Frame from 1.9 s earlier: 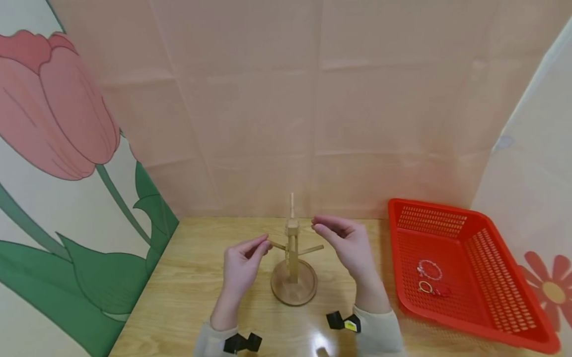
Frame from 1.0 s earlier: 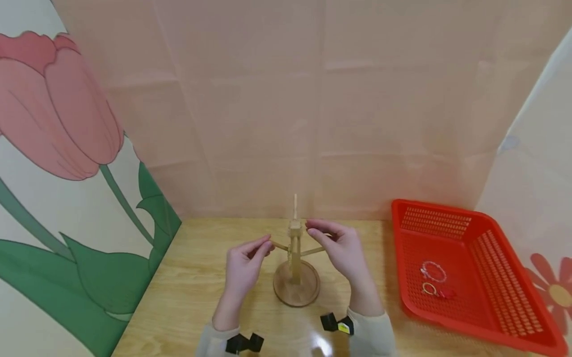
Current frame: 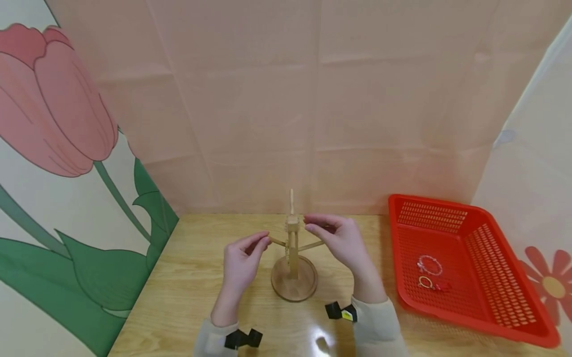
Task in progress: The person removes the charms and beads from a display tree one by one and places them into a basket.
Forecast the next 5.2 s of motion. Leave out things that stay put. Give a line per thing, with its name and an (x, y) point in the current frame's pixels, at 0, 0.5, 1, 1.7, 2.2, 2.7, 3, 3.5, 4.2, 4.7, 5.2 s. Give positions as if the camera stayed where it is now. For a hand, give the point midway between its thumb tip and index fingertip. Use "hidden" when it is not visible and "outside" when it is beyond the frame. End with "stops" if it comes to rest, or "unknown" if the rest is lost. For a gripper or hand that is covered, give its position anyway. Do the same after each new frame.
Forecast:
pale pink bead bracelet with charm: hidden hidden hidden (294, 223) (295, 223) (295, 221) (295, 220) (295, 220) (294, 218) (293, 213) (293, 211)
right hand: (316, 223) (310, 223) (310, 222) (309, 227) (311, 224) (312, 220) (311, 217) (312, 219) (309, 214) (308, 207) (308, 205)

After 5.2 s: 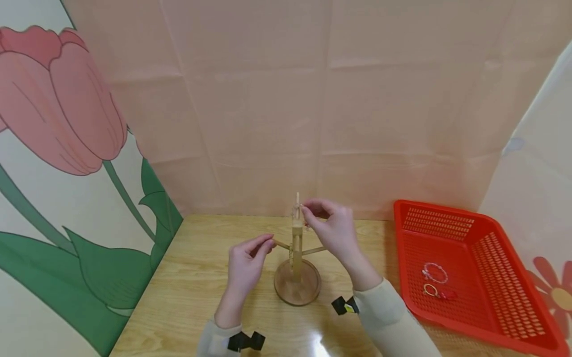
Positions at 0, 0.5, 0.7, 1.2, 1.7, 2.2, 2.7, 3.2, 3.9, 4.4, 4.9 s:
pale pink bead bracelet with charm: (298, 213) (297, 212) (297, 212) (297, 208) (297, 205) (296, 203) (298, 199) (301, 198) (312, 200) (311, 210) (313, 219)
right hand: (313, 208) (311, 207) (310, 207) (310, 203) (311, 198) (310, 194) (312, 191) (317, 190) (326, 192) (326, 204) (328, 213)

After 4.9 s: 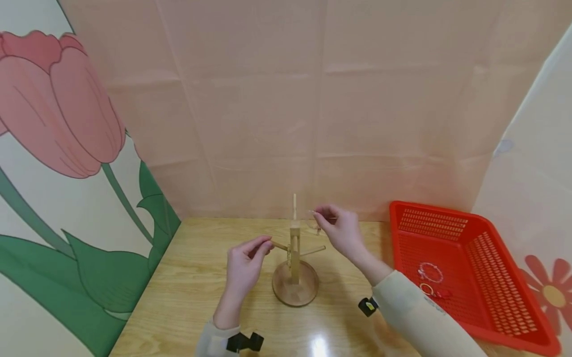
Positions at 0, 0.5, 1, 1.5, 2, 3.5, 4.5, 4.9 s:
pale pink bead bracelet with charm: (311, 220) (347, 215) (394, 217) (416, 225) (420, 233) (419, 255) (413, 252) (413, 252)
right hand: (325, 214) (360, 209) (408, 210) (429, 219) (431, 228) (429, 250) (436, 251) (431, 247)

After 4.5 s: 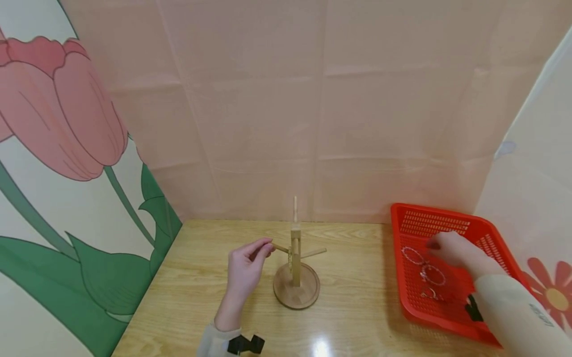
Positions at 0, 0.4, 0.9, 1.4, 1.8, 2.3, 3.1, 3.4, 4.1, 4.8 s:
wooden display tree: (296, 262) (296, 262) (298, 258) (299, 255) (301, 252) (301, 251) (307, 250) stops
amber bead bracelet: (290, 259) (290, 259) (291, 257) (293, 255) (294, 254) (294, 253) (303, 253) (305, 255) stops
left hand: (284, 243) (283, 243) (285, 245) (287, 248) (290, 249) (294, 251) (309, 257) (312, 260) (316, 264) (287, 223)
right hand: (438, 253) (433, 249) (418, 236) (391, 231) (365, 228) (349, 240) (340, 246) (338, 249) (333, 252) (323, 253)

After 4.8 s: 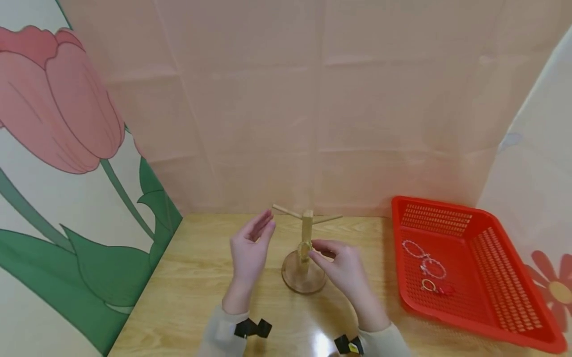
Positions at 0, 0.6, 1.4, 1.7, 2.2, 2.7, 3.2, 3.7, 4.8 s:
amber bead bracelet: (305, 251) (304, 250) (305, 248) (305, 249) (306, 250) (308, 251) (309, 256) (310, 260) (373, 254)
left hand: (282, 217) (288, 206) (288, 208) stops
right hand: (320, 249) (319, 246) (321, 245) (321, 246) (322, 247) (325, 248) (327, 250) (330, 256) (393, 247)

